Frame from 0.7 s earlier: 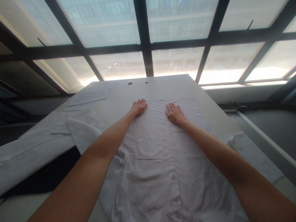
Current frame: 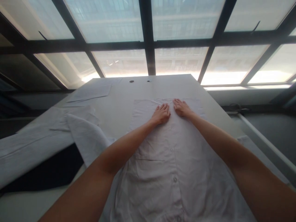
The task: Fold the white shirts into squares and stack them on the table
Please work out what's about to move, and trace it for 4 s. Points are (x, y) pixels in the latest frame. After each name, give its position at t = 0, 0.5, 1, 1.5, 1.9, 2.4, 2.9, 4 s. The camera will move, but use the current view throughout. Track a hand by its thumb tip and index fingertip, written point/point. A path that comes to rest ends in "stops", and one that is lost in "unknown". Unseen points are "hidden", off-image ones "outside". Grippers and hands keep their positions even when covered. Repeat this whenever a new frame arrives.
left hand: (169, 112)/(169, 106) (170, 113)/(170, 106) (170, 112)/(170, 106) (175, 128)/(175, 121) (149, 131)/(147, 122) (171, 151)/(167, 136) (173, 155)/(170, 140) (171, 154)/(172, 141)
right hand: (175, 106)/(174, 101) (170, 106)/(168, 102) (178, 113)/(178, 107) (176, 131)/(175, 122) (186, 127)/(187, 119) (188, 127)/(190, 119) (191, 128)/(191, 123) (191, 149)/(191, 137)

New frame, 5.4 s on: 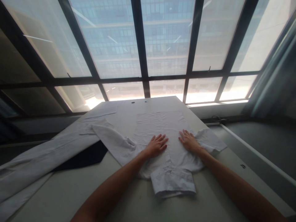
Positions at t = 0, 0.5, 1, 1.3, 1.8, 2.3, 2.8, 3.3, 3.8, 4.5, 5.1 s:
right hand: (179, 138)/(180, 132) (205, 131)/(206, 128) unknown

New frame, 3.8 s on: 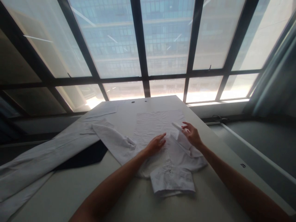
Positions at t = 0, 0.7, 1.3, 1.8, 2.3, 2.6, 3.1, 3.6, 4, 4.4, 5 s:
left hand: (165, 140)/(166, 133) (165, 141)/(167, 139) (163, 138)/(160, 127) (144, 126)/(143, 123) unknown
right hand: (182, 130)/(182, 124) (177, 137)/(177, 139) (167, 149)/(162, 141) (185, 131)/(181, 127) (185, 134)/(182, 131) (185, 133)/(183, 131) (186, 129)/(186, 130) unknown

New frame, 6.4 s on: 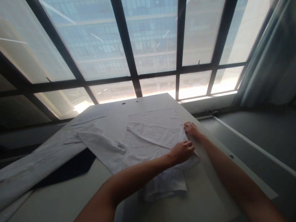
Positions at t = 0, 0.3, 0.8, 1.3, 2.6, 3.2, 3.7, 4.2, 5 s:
left hand: (193, 152)/(191, 153) (192, 156)/(190, 156) (139, 126)/(138, 123) (128, 125)/(128, 122) (194, 154)/(192, 155) (189, 146)/(187, 136) (190, 142)/(187, 132) (185, 147)/(186, 145) (132, 118)/(133, 117)
right hand: (185, 127)/(184, 129) (185, 126)/(185, 129) (187, 124)/(185, 128) (187, 125)/(185, 127) (187, 130)/(185, 129) (190, 126)/(186, 125) (186, 125)/(182, 124) (177, 130)/(174, 128) (175, 134)/(174, 128)

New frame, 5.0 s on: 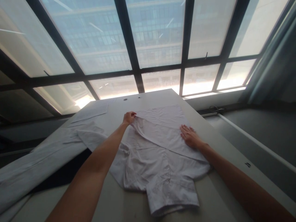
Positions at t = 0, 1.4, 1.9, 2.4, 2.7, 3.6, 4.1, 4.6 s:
left hand: (134, 116)/(135, 115) (160, 129)/(160, 124) (160, 129)/(160, 124) (160, 130)/(161, 124) (163, 131)/(166, 125) (146, 125)/(145, 120) (134, 120)/(133, 117) (138, 119)/(139, 115)
right hand: (182, 134)/(180, 127) (188, 134)/(192, 127) (176, 139)/(176, 131) (185, 156)/(180, 144) (173, 138)/(172, 130) (168, 135)/(169, 127) stops

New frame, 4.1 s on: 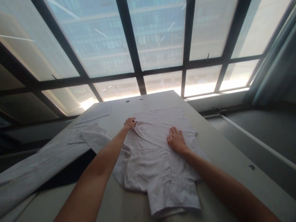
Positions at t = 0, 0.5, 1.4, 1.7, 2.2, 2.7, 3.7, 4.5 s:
left hand: (136, 122)/(135, 118) (140, 120)/(141, 116) (155, 127)/(153, 122) (155, 127)/(153, 122) (155, 128)/(153, 122) (155, 128)/(153, 123) (155, 128)/(153, 123) (148, 125)/(146, 121)
right hand: (169, 136)/(171, 128) (169, 136)/(170, 128) (188, 133)/(193, 127) (171, 128)/(172, 122) (182, 118)/(186, 114) (163, 118)/(163, 114) (163, 134)/(162, 127) (177, 136)/(176, 129)

